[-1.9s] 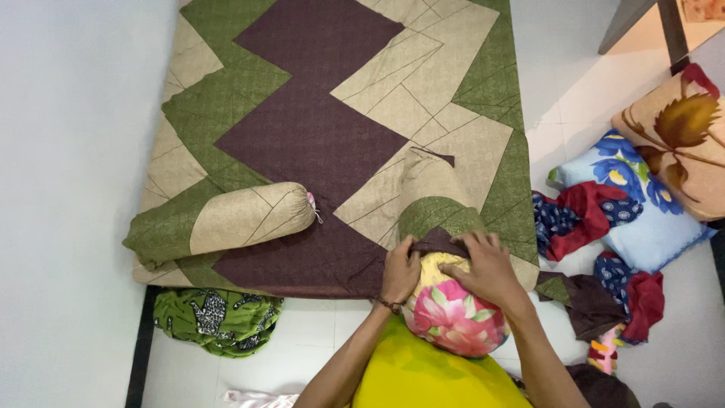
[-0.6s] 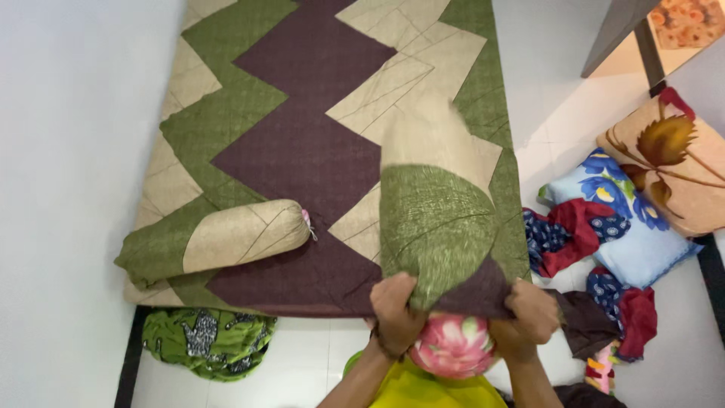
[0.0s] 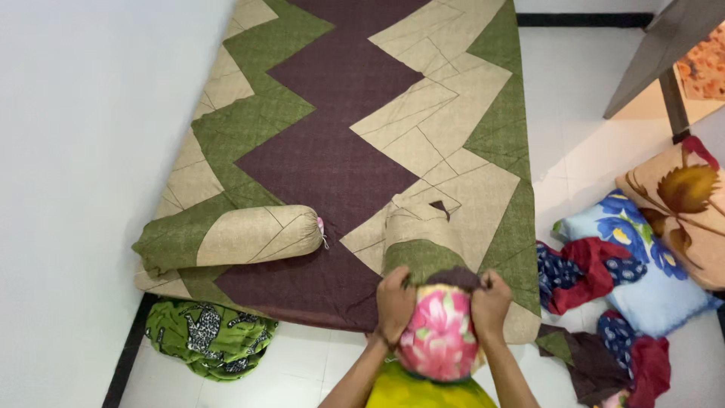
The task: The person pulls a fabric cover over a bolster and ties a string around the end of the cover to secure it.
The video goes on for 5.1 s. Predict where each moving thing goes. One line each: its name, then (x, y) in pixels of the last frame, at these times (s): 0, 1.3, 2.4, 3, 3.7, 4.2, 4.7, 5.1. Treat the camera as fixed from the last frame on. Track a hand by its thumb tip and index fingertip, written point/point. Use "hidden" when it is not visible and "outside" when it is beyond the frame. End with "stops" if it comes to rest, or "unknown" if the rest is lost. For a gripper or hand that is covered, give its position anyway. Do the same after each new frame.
floral bolster in green and beige cover: (431, 278) (409, 255) (428, 216) (419, 281) (408, 256) (403, 251) (404, 248) (405, 242)
white drawstring: hidden (383, 290) hidden hidden hidden hidden (403, 273) (416, 250)
left hand: (408, 281)/(412, 278) (436, 283)/(436, 264) (403, 261)/(403, 252) (370, 310)/(370, 298) (421, 276)/(425, 264) (399, 296)/(401, 280) (410, 294)/(393, 277) (399, 274)/(387, 261)
right hand: (483, 291)/(488, 289) (447, 279)/(456, 272) (466, 275)/(469, 286) (458, 309)/(477, 296) (440, 263)/(451, 265) (431, 299)/(442, 300) (442, 269)/(435, 261) (448, 256)/(442, 246)

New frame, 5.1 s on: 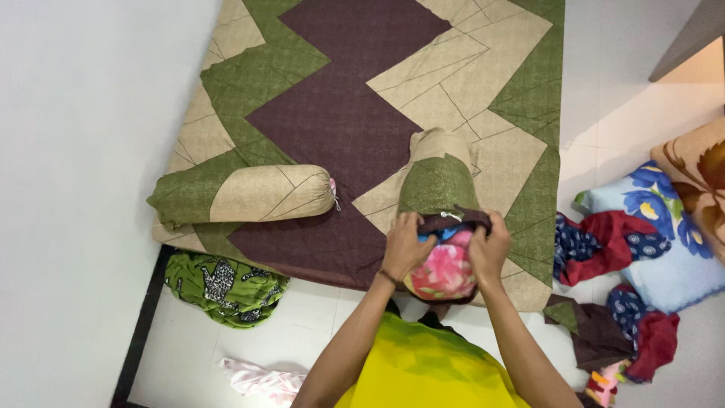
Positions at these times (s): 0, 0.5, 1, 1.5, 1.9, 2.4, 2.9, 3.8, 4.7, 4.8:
floral bolster in green and beige cover: (438, 207) (442, 205) (448, 212) (454, 214) (447, 214) (431, 178) (433, 183) (422, 202) (415, 177) (429, 168)
white drawstring: (450, 215) (458, 201) (463, 209) (464, 212) (473, 223) (494, 227) (494, 220) (430, 178) hidden hidden
left hand: (430, 239)/(419, 225) (422, 214)/(421, 212) (426, 220)/(422, 215) (423, 214)/(426, 202) (436, 223)/(441, 220) (451, 219)/(457, 207) (451, 225)/(457, 214) (433, 203)/(442, 175) (424, 185)/(436, 175) (423, 192)/(431, 185)
right hand: (483, 224)/(477, 213) (488, 220)/(486, 215) (484, 226)/(489, 210) (418, 278)/(434, 239) (431, 265)/(445, 235) (414, 263)/(447, 231) (429, 237)/(444, 213) (397, 241)/(414, 202) (395, 232)/(405, 205) (402, 234)/(409, 215)

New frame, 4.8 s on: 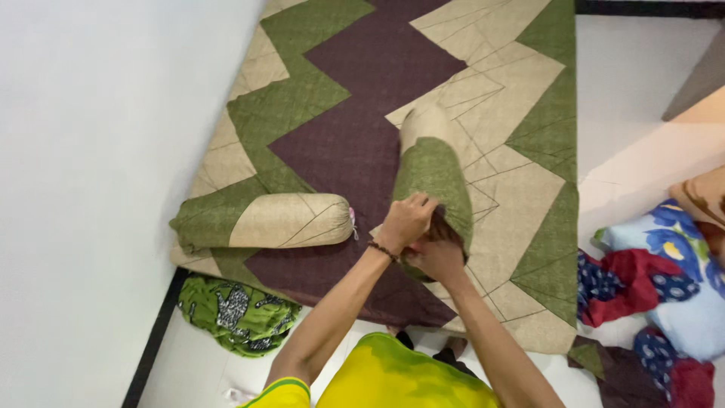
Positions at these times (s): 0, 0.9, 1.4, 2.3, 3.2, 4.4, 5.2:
floral bolster in green and beige cover: (432, 184) (410, 223) (342, 264) outside outside outside outside
white drawstring: hidden (397, 251) (323, 307) hidden hidden hidden hidden
left hand: (425, 208)/(433, 201) (406, 248)/(401, 246) (337, 295)/(328, 292) outside outside outside outside
right hand: (405, 250)/(412, 231) (420, 267)/(460, 247) (392, 289)/(385, 268) outside outside outside outside

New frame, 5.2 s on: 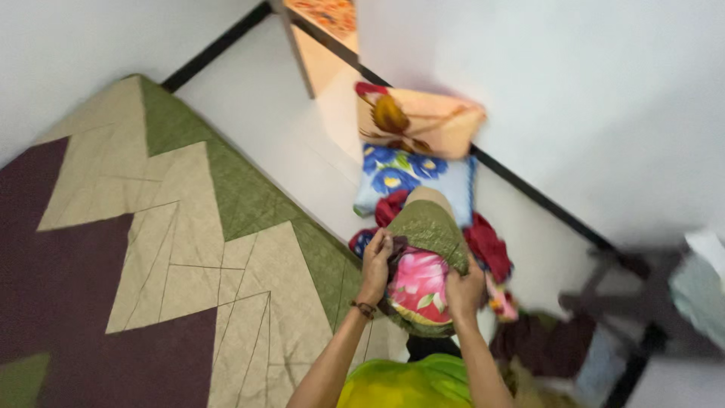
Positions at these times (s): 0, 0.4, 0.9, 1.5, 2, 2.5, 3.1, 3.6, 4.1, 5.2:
floral bolster in green and beige cover: (426, 252) (403, 155) (350, 100) (322, 63) (320, 71) (311, 79) (286, 88) (271, 120) (247, 125) (240, 134)
left hand: (391, 237)/(395, 244) (369, 152)/(375, 162) (315, 82)/(322, 93) (295, 37)/(298, 46) (296, 44)/(299, 53) (293, 47)/(295, 55) (274, 68)/(273, 73) (253, 99)/(258, 105) (228, 114)/(230, 119) (225, 148)/(220, 149)
right hand: (455, 264)/(459, 243) (435, 164)/(429, 139) (372, 96)/(369, 77) (345, 69)/(348, 61) (340, 76)/(345, 68) (331, 90)/(339, 85) (301, 99)/(313, 96) (289, 130)/(297, 121) (265, 139)/(273, 129) (237, 150)/(244, 140)

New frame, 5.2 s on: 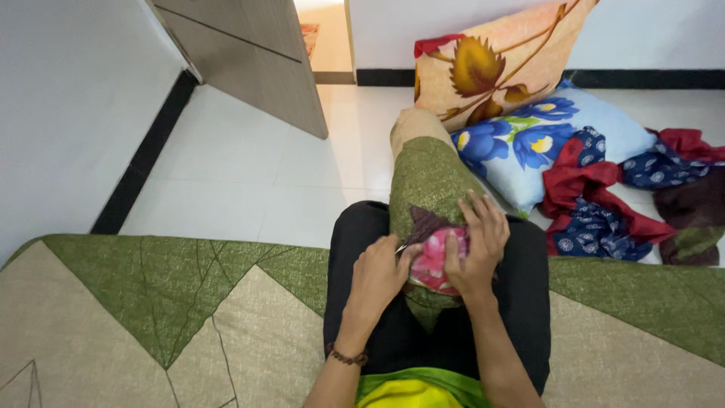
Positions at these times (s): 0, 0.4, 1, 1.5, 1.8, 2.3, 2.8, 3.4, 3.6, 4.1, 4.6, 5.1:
floral bolster in green and beige cover: (436, 198) (431, 193) (427, 190) (430, 185) (436, 184) (432, 183) (429, 173) (438, 175) (437, 177) (435, 169) (437, 171) (422, 159)
white drawstring: (401, 248) (416, 239) (430, 277) (449, 285) (452, 288) (446, 285) (438, 271) (431, 264) (426, 259) (426, 244) (426, 231) (426, 220)
left hand: (416, 242)/(398, 249) (414, 250)/(411, 252) (442, 308)/(439, 318) (461, 346)/(470, 337) (472, 345)/(462, 352) (465, 330)/(464, 345) (449, 322)/(452, 333) (430, 311)/(429, 343) (410, 306)/(413, 338) (450, 223)/(420, 214) (432, 221)/(435, 225) (427, 230)/(427, 253)
right hand: (450, 231)/(462, 203) (421, 262)/(425, 245) (429, 259)/(448, 252) (424, 241)/(428, 227) (421, 223)/(424, 200) (430, 253)/(444, 240) (427, 230)/(436, 215) (424, 222)/(433, 212) (428, 220)/(439, 209) (440, 223)/(447, 208) (436, 237)/(433, 220) (426, 201)/(428, 196)

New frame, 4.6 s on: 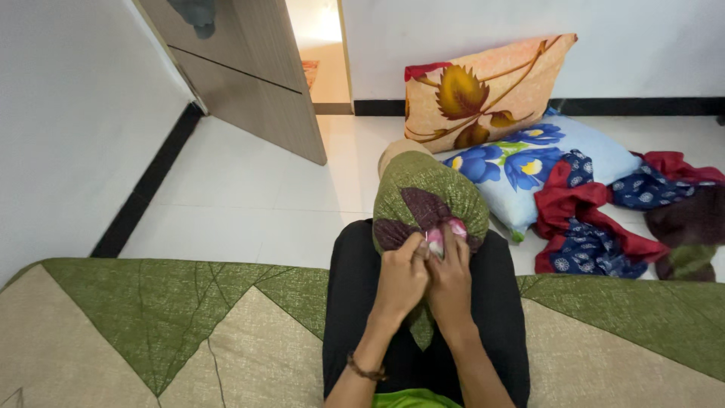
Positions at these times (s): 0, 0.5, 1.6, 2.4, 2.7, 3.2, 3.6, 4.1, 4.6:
floral bolster in green and beige cover: (427, 196) (413, 185) (416, 187) (414, 182) (418, 181) (412, 182) (406, 184) (413, 183) (417, 188)
white drawstring: (417, 253) (417, 242) (416, 244) (427, 250) (431, 254) (439, 258) (458, 248) (481, 207) (435, 185)
left hand: (423, 243)/(426, 247) (419, 252)/(419, 275) (415, 253)/(420, 267) (410, 254)/(415, 256) (415, 235)/(424, 219) (419, 233)/(426, 223) (426, 236)/(431, 232) (427, 244)/(434, 241) (432, 250)/(437, 244)
right hand: (429, 259)/(425, 243) (420, 226)/(421, 220) (403, 229)/(422, 202) (424, 228)/(418, 207) (434, 228)/(430, 207) (443, 233)/(438, 211) (453, 217)/(445, 202) (479, 185)/(463, 183) (425, 162)/(422, 177)

